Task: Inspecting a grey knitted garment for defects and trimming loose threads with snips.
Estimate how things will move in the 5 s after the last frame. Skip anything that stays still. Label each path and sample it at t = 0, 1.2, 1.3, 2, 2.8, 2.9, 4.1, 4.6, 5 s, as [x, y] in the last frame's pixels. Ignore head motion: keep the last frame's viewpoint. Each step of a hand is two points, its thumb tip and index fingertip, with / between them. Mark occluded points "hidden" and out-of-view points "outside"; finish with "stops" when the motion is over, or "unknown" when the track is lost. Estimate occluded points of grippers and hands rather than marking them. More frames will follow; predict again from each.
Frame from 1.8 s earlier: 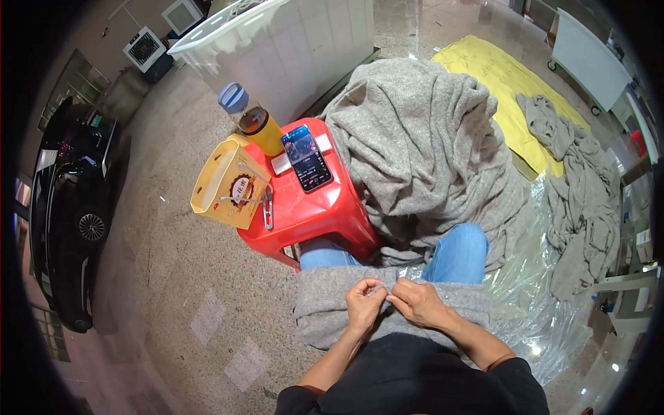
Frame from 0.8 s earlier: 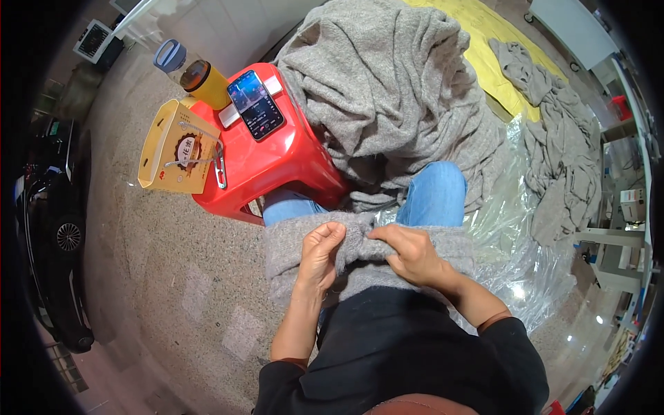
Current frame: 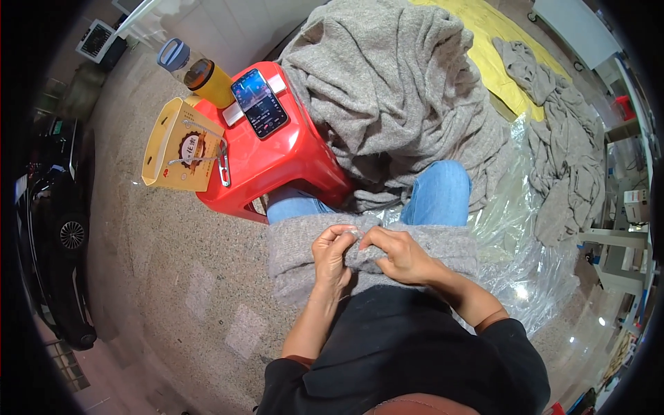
black smartphone: [259, 104] [259, 104] [259, 104] [259, 104] [259, 104] [259, 104] [257, 120] [255, 122] [257, 128]
left hand: [355, 235]/[353, 227] [353, 232]/[356, 233] [354, 232]/[357, 233] [363, 254]/[360, 248] [347, 253]/[352, 237] [314, 221]/[313, 214] [289, 132]/[236, 130] [283, 129]/[235, 135] [298, 169]/[251, 167]
right hand: [382, 256]/[368, 244] [378, 255]/[373, 250] [377, 255]/[372, 250] [385, 255]/[375, 246] [390, 240]/[385, 226] [395, 241]/[386, 224] [285, 115]/[269, 97] [285, 118]/[271, 101] [299, 124]/[288, 96]

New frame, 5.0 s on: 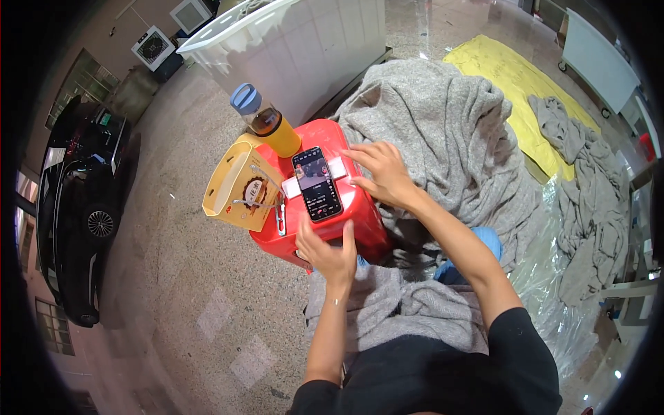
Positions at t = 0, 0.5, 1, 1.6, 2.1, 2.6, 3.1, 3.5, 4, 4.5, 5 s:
left hand: [349, 223]/[306, 216] [389, 309]/[380, 297] [356, 303]/[355, 304] [339, 285]/[338, 282] [346, 285]/[349, 287] [403, 288]/[401, 286] [401, 298]/[401, 292] [398, 292]/[399, 284] [369, 280]/[371, 277] [399, 283]/[402, 284] [401, 294]/[401, 288]
right hand: [354, 183]/[347, 155] [442, 290]/[444, 280] [463, 283]/[459, 279] [475, 276]/[473, 264] [435, 284]/[431, 277] [409, 289]/[411, 288] [407, 299]/[414, 295] [404, 297]/[408, 295] [464, 282]/[460, 274] [419, 303]/[412, 292] [419, 302]/[412, 291]

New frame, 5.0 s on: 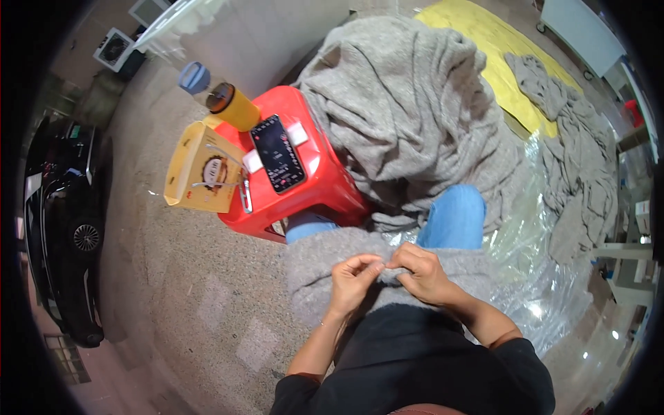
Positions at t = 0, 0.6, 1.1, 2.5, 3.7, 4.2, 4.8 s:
grey knitted garment: [384, 278] [380, 273] [379, 276] [378, 280] [383, 278] [370, 274] [383, 275]
left hand: [381, 266]/[380, 258] [379, 267]/[378, 265] [353, 257]/[359, 249] [304, 216]/[273, 209] [335, 276]/[337, 276] [329, 266]/[337, 269] [376, 285]/[374, 275]
right hand: [401, 272]/[392, 261] [392, 277]/[395, 272] [388, 262]/[381, 247] [312, 148]/[305, 118] [428, 263]/[420, 249] [417, 279]/[402, 271] [384, 256]/[385, 261]

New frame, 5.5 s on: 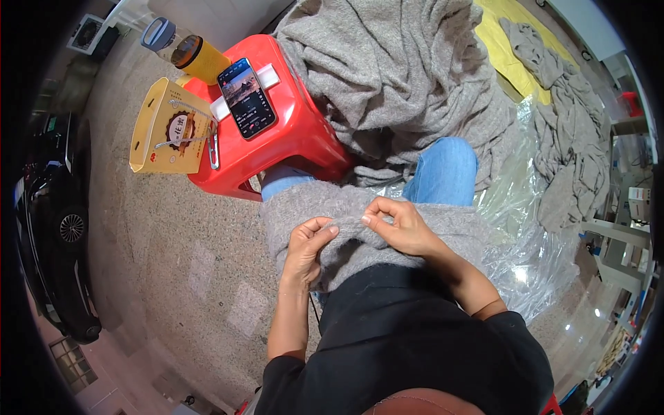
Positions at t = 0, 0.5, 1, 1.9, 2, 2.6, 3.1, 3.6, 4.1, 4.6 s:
grey knitted garment: [363, 233] [365, 232] [362, 230] [369, 231] [368, 232] [367, 237] [365, 232] [402, 237] [567, 287] [549, 272]
left hand: [337, 229]/[337, 224] [354, 230]/[353, 224] [346, 218]/[344, 214] [354, 213]/[357, 211] [355, 215]/[356, 213] [357, 228]/[356, 222] [350, 215]/[349, 207] [393, 247]/[399, 235] [357, 184]/[357, 179] [347, 210]/[347, 208]
right hand: [368, 216]/[371, 220] [362, 215]/[364, 217] [356, 226]/[364, 224] [385, 237]/[373, 222] [384, 237]/[372, 222] [382, 234]/[370, 224] [373, 232]/[367, 218] [424, 228]/[415, 202] unknown

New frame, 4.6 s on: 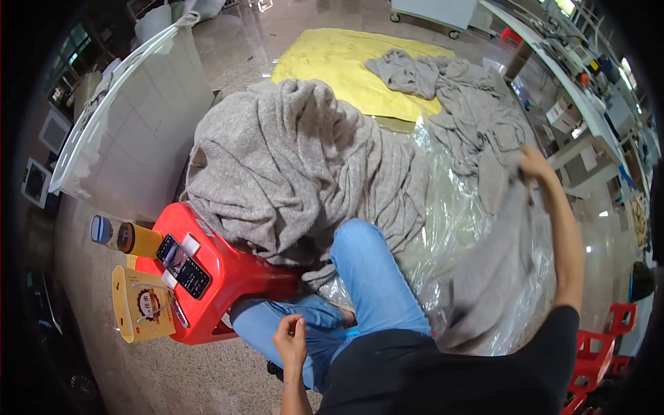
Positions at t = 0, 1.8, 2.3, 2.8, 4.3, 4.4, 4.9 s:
grey knitted garment: [500, 265] [275, 73] [275, 73] [275, 73] [275, 73] [275, 73] hidden
grey knitted garment: hidden [288, 177] [309, 217] [326, 244] [334, 329] [334, 322] [338, 321]
left hand: [301, 320]/[301, 319] [318, 315]/[302, 304] [312, 265]/[298, 252] [311, 269]/[304, 254] [307, 332]/[303, 326] [314, 332]/[311, 323] [313, 337]/[311, 333]
right hand: [518, 158]/[518, 152] [300, 257]/[303, 245] [321, 275]/[305, 262] [386, 269]/[379, 262] [361, 339]/[351, 339] [341, 348]/[330, 347] [328, 343]/[320, 337]

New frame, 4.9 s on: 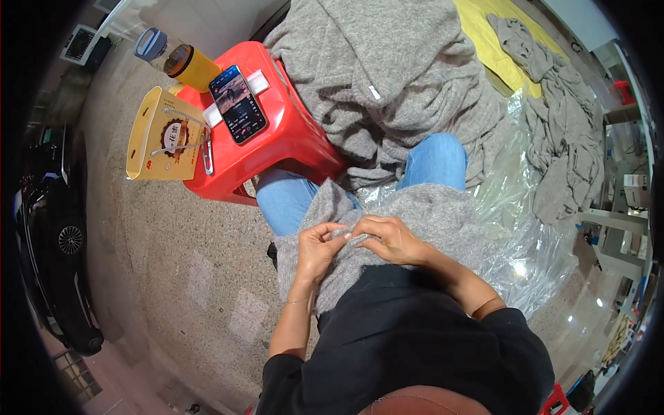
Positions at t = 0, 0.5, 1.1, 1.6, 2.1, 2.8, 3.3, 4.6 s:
grey knitted garment: [384, 228] [382, 225] [381, 222] [380, 221] [381, 219] [380, 223] [381, 220] [367, 235]
left hand: [348, 233]/[347, 229] [345, 235]/[343, 228] [341, 229]/[341, 223] [346, 219]/[343, 218] [349, 231]/[345, 227] [351, 242]/[350, 232] [348, 237]/[350, 233] [313, 238]/[311, 243]
right hand: [362, 246]/[358, 237] [363, 247]/[357, 237] [360, 251]/[355, 240] [368, 248]/[362, 241] [365, 240]/[362, 234] [366, 248]/[371, 241] [366, 241]/[366, 234] [397, 220]/[395, 213]

